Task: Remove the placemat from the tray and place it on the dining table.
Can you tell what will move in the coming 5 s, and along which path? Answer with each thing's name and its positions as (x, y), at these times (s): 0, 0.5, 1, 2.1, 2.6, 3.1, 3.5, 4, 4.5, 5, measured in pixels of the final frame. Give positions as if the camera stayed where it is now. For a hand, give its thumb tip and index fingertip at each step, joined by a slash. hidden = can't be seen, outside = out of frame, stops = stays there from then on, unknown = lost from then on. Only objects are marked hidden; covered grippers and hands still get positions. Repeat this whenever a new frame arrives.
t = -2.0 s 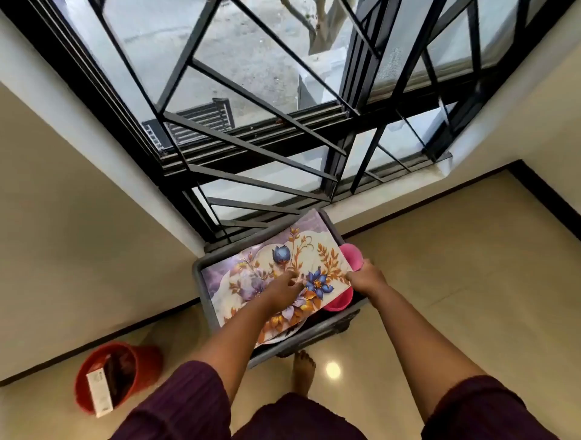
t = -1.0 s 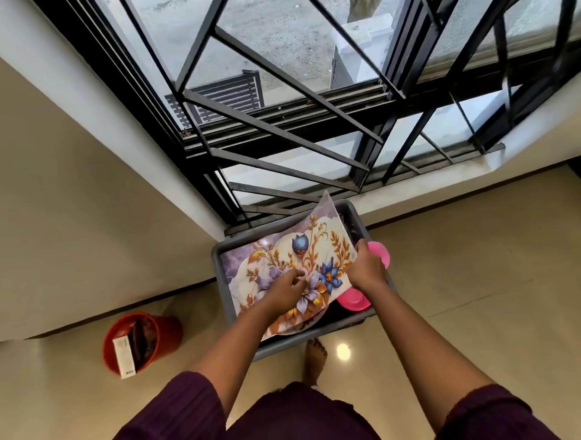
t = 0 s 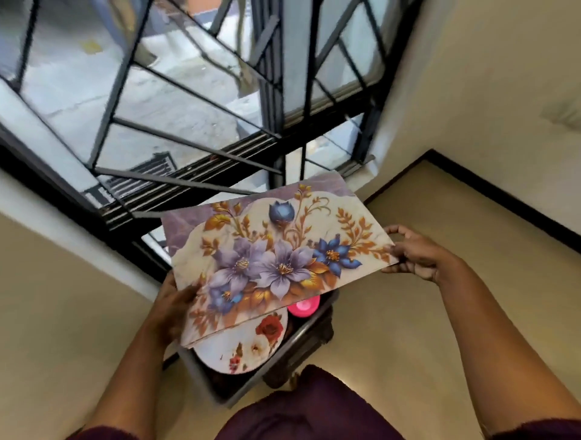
floral placemat: (275, 254) (366, 296) outside hidden hidden hidden hidden hidden hidden hidden
left hand: (200, 285)/(197, 267) (279, 280)/(290, 259) outside unknown
right hand: (387, 250)/(382, 236) (537, 393)/(559, 397) outside unknown

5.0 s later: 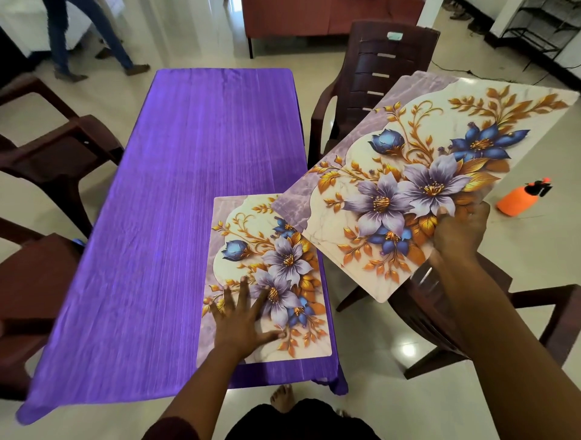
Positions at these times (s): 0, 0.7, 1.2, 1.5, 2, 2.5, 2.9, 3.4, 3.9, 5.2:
floral placemat: (413, 181) (407, 185) (414, 191) (420, 194) (427, 201) (339, 224) (259, 287) (220, 222) hidden hidden
floral placemat: (265, 277) (265, 275) (260, 250) (259, 238) (265, 242) (255, 248) stops
left hand: (283, 330)/(265, 284) (286, 327)/(264, 282) (278, 299)/(261, 257) (277, 283)/(259, 244) (281, 290)/(264, 251) (231, 240)/(250, 248) (182, 358)/(176, 345) (44, 334)/(43, 322) unknown
right hand: (443, 208)/(459, 195) (434, 213)/(449, 199) (441, 221)/(458, 206) (453, 218)/(468, 208) (459, 225)/(475, 216) (380, 224)/(384, 210) (311, 261)/(306, 239) (260, 223)/(259, 206) unknown

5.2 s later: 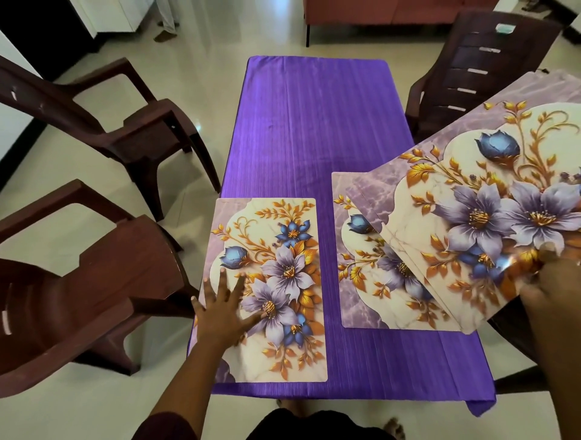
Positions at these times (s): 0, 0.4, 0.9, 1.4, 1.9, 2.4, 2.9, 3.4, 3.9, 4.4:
floral placemat: hidden hidden (308, 253) (222, 291) (131, 245) (167, 200) (235, 169) (253, 161) (257, 122) (273, 87)

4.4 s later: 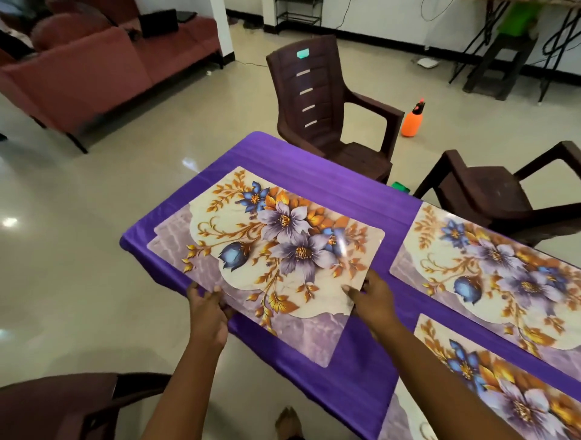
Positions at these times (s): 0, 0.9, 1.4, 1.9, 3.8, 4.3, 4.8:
floral placemat: (268, 259) (370, 185) (377, 195) (383, 192) (330, 211) (285, 175) (219, 144)
floral placemat: hidden (246, 251) (214, 235) (208, 233) (223, 237) (223, 237) (222, 243)
left hand: (221, 288)/(203, 274) (252, 276)/(216, 260) (236, 272)/(207, 244) (229, 266)/(206, 245) (271, 233)/(284, 234) (272, 219)/(281, 208) (221, 184)/(221, 172)
right hand: (343, 287)/(350, 270) (429, 236)/(440, 225) (413, 254)/(420, 248) (411, 254)/(429, 249) (391, 274)/(400, 263) (356, 265)/(367, 258) (250, 306)/(261, 271)

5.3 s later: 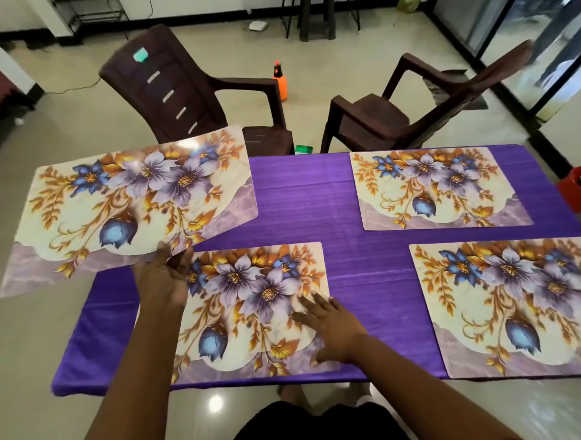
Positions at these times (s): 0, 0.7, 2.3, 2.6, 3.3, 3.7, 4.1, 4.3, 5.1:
floral placemat: (136, 207) (142, 202) (235, 203) (226, 199) (236, 205) (237, 203) (237, 205) (239, 206) (216, 214)
floral placemat: (236, 313) (251, 315) (257, 304) stops
left hand: (167, 244)/(154, 232) (160, 244)/(147, 234) (215, 217)/(186, 200) unknown
right hand: (312, 358)/(292, 309) (320, 368)/(303, 316) (292, 211)/(300, 190) (292, 219)/(294, 198) (299, 222)/(299, 201) (295, 221)/(295, 201) (290, 223)/(293, 201) (282, 204)/(293, 181) (265, 196)/(266, 166)

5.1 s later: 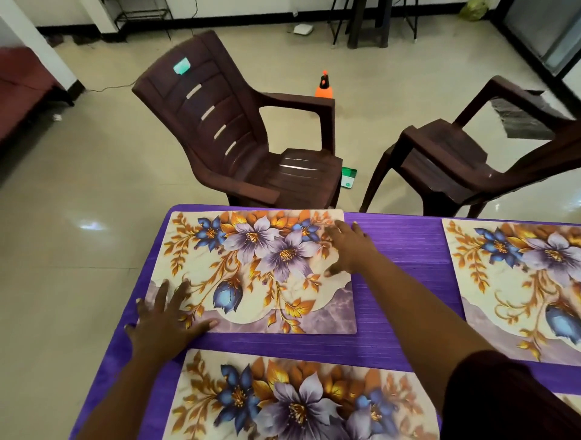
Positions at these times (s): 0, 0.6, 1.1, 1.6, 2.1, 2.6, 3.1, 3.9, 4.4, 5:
floral placemat: (254, 269) (246, 266) (248, 265) (243, 263) (243, 254) stops
floral placemat: (300, 413) (300, 413) (300, 413) (300, 413) outside outside outside outside stops
left hand: (214, 323)/(182, 281) (201, 315)/(174, 275) (202, 312)/(175, 271) (203, 307)/(175, 269) (225, 346)/(201, 296) outside/(213, 410) outside/(210, 414) (578, 400)/(496, 327) (526, 362)/(477, 311) (538, 358)/(469, 305)
right hand: (325, 272)/(329, 226) (316, 269)/(320, 225) (318, 267)/(323, 225) (320, 267)/(329, 226) outside/(345, 387) outside/(365, 413) outside/(365, 416) outside outside outside

